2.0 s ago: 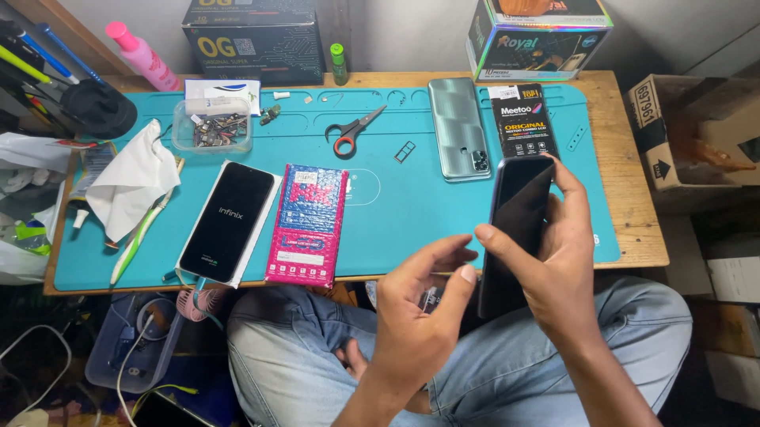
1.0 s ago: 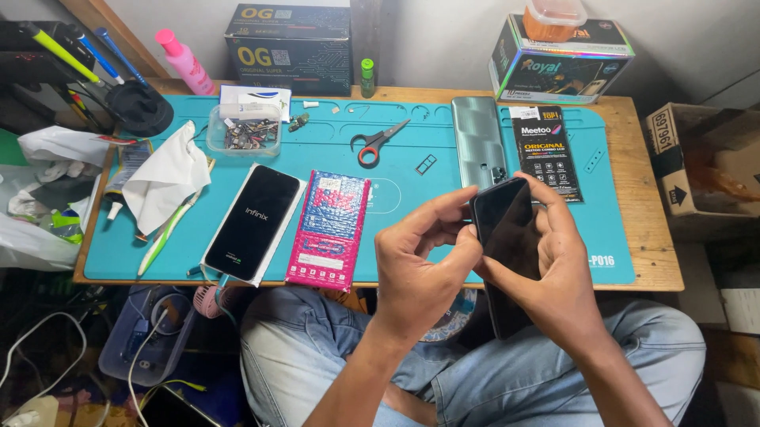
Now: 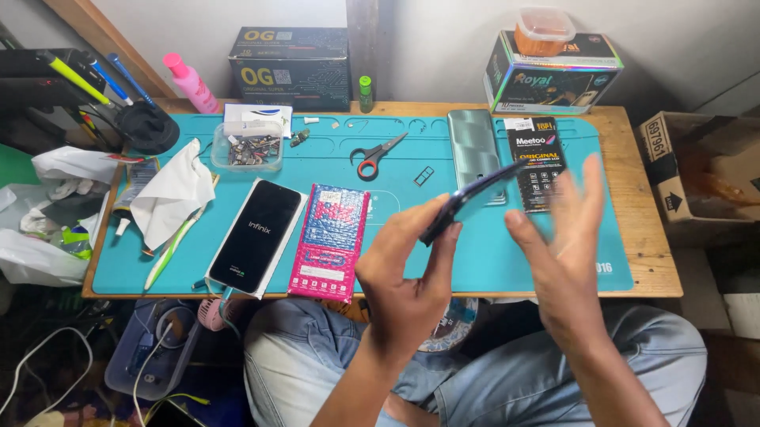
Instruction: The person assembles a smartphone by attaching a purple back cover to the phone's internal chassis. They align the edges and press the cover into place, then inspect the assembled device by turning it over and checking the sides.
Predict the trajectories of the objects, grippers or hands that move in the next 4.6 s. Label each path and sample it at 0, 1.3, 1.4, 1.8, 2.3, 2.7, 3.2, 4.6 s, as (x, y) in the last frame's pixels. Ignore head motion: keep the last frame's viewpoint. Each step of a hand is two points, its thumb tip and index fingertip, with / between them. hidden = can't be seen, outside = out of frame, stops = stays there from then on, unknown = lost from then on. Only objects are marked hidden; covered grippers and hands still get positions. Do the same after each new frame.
black smartphone chassis: (470, 197) (524, 246) (520, 246) (530, 249) (533, 266) (546, 269) (545, 268) (526, 265)
purple phone back cover: (471, 191) (509, 238) (517, 230) (454, 216) (426, 224) (425, 226) (423, 228) (436, 232)
left hand: (454, 225)/(449, 203) (524, 268)/(511, 228) (517, 262)/(505, 226) (439, 236)/(438, 212) (405, 240)/(405, 220) (409, 244)/(405, 221) (407, 244)/(404, 221) (424, 249)/(426, 238)
right hand: (507, 220)/(556, 160) (512, 260)/(517, 204) (520, 261)/(517, 204) (547, 255)/(523, 213) (535, 258)/(527, 227) (554, 255)/(516, 218) (552, 257)/(513, 218) (529, 260)/(529, 224)

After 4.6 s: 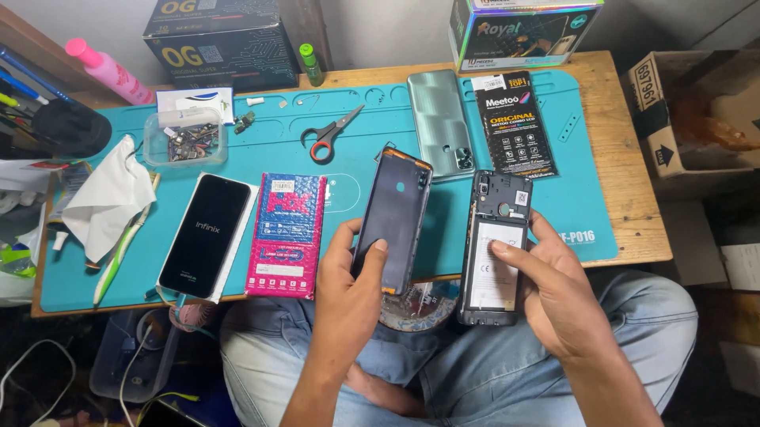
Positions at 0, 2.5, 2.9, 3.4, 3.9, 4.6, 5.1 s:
black smartphone chassis: (495, 248) (527, 230) (502, 279) (501, 280) (480, 259) (492, 314) (487, 319)
purple phone back cover: (393, 221) hidden (362, 226) (375, 224) (400, 234) (405, 218) (407, 216)
right hand: (496, 243)/(499, 201) (534, 249)/(501, 202) (508, 263)/(477, 208) (508, 263)/(478, 206) (494, 254)/(492, 216) (492, 289)/(466, 246) (487, 293)/(467, 241)

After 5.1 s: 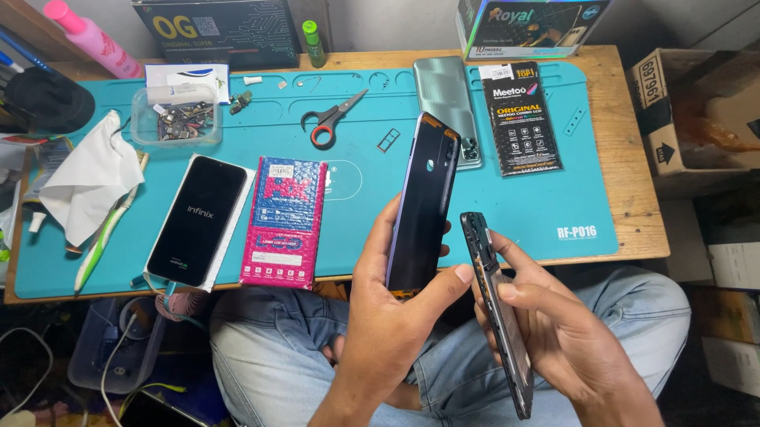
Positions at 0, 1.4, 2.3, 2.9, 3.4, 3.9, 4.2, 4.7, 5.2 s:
black smartphone chassis: (498, 312) (499, 292) (499, 294) (499, 296) stops
purple phone back cover: (423, 205) (408, 195) stops
left hand: (467, 266)/(418, 193) (455, 263)/(404, 181) stops
right hand: (501, 286)/(477, 233) (496, 283)/(504, 211) (497, 288)/(505, 211) (498, 287)/(501, 213) (499, 286)/(487, 217) stops

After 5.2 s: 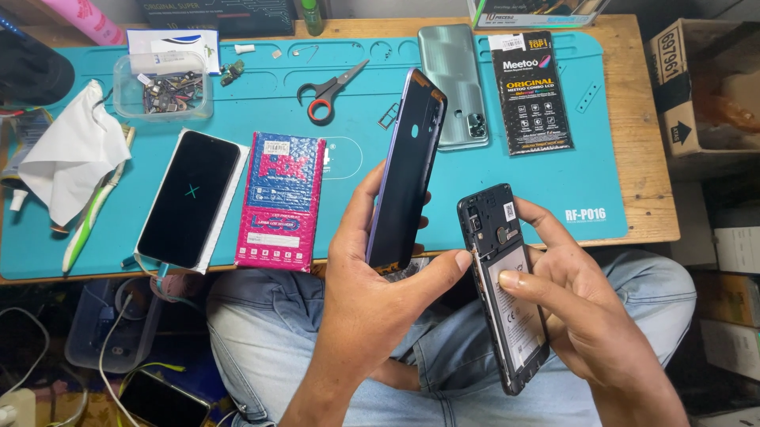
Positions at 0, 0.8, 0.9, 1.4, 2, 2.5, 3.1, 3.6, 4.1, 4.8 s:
black smartphone chassis: (503, 287) (503, 292) (507, 292) (513, 288) (500, 288) (475, 263) (486, 221) (473, 225) (455, 257) (449, 265)
purple phone back cover: (406, 172) (405, 175) (399, 174) (341, 187) (303, 202) (306, 205) stops
left hand: (464, 251)/(403, 161) (451, 246)/(402, 168) (418, 223)/(401, 169) (302, 208)/(302, 188) (274, 220)/(277, 203) (294, 217)/(265, 196) (453, 289)/(415, 205) (454, 287)/(425, 222) (425, 238)/(435, 224) (422, 232)/(431, 234)
right hand: (506, 271)/(494, 197) (506, 271)/(486, 205) (511, 268)/(485, 211) (517, 263)/(475, 206) (504, 264)/(468, 211) (480, 246)/(477, 195) (490, 238)/(485, 185) (499, 230)/(491, 159) (465, 240)/(457, 188) (459, 246)/(454, 194)

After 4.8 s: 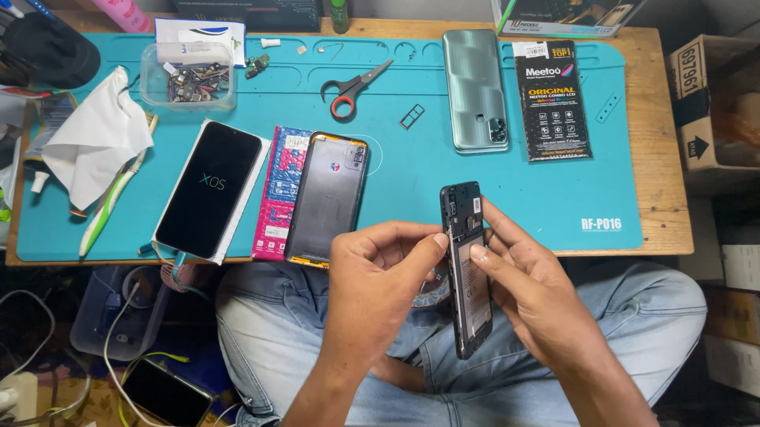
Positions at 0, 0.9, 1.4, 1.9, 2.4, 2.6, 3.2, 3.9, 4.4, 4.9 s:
black smartphone chassis: (467, 268) (469, 269) (469, 271) (469, 279) (491, 266) (500, 264) (500, 264) (504, 277) stops
purple phone back cover: (328, 199) (328, 199) (328, 199) (328, 199) (328, 199) (329, 198) (414, 225) (481, 232) (481, 237) (488, 247)
left hand: (443, 234)/(451, 236) (445, 239)/(452, 239) (446, 242)/(452, 240) (437, 239)/(447, 231) (333, 229)/(282, 188) (334, 226)/(311, 224) (393, 251)/(404, 204) (464, 293)/(474, 228) (461, 298)/(471, 234) (473, 306)/(473, 238)
right hand: (477, 250)/(472, 198) (479, 251)/(473, 192) (479, 252)/(473, 193) (476, 253)/(458, 206) (497, 244)/(466, 215) (509, 245)/(484, 217) (521, 265)/(525, 217) (519, 276)/(517, 219) (513, 276)/(513, 216) (507, 276)/(508, 220)

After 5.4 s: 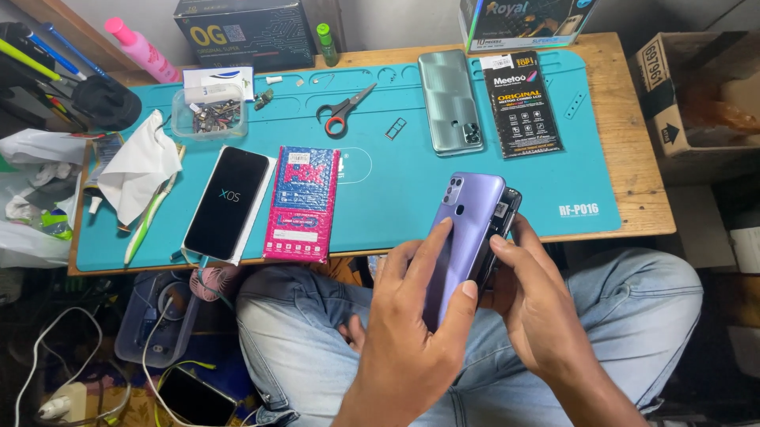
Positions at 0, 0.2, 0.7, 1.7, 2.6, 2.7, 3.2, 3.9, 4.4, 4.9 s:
black smartphone chassis: (495, 237) (503, 237) hidden hidden hidden hidden hidden (524, 264) (510, 280) (468, 242)
purple phone back cover: (461, 247) (467, 249) (476, 255) (464, 292) (464, 257) (467, 255) (490, 214) (521, 262) (503, 268) (460, 229)
left hand: (466, 285)/(450, 222) (473, 292)/(454, 224) (489, 307)/(467, 229) (426, 197)/(422, 236) (428, 174)/(433, 204) (430, 172)/(437, 201) (474, 269)/(476, 296) (427, 229)/(421, 178) (439, 238)/(438, 224) (423, 220)/(414, 204)
right hand: (496, 241)/(482, 208) (488, 241)/(479, 208) (477, 234)/(479, 213) (459, 260)/(447, 229) (446, 219)/(446, 208) (447, 213)/(450, 206) (483, 171)/(486, 165) (481, 201)/(458, 212) (472, 221)/(467, 249) (536, 187)/(456, 207)

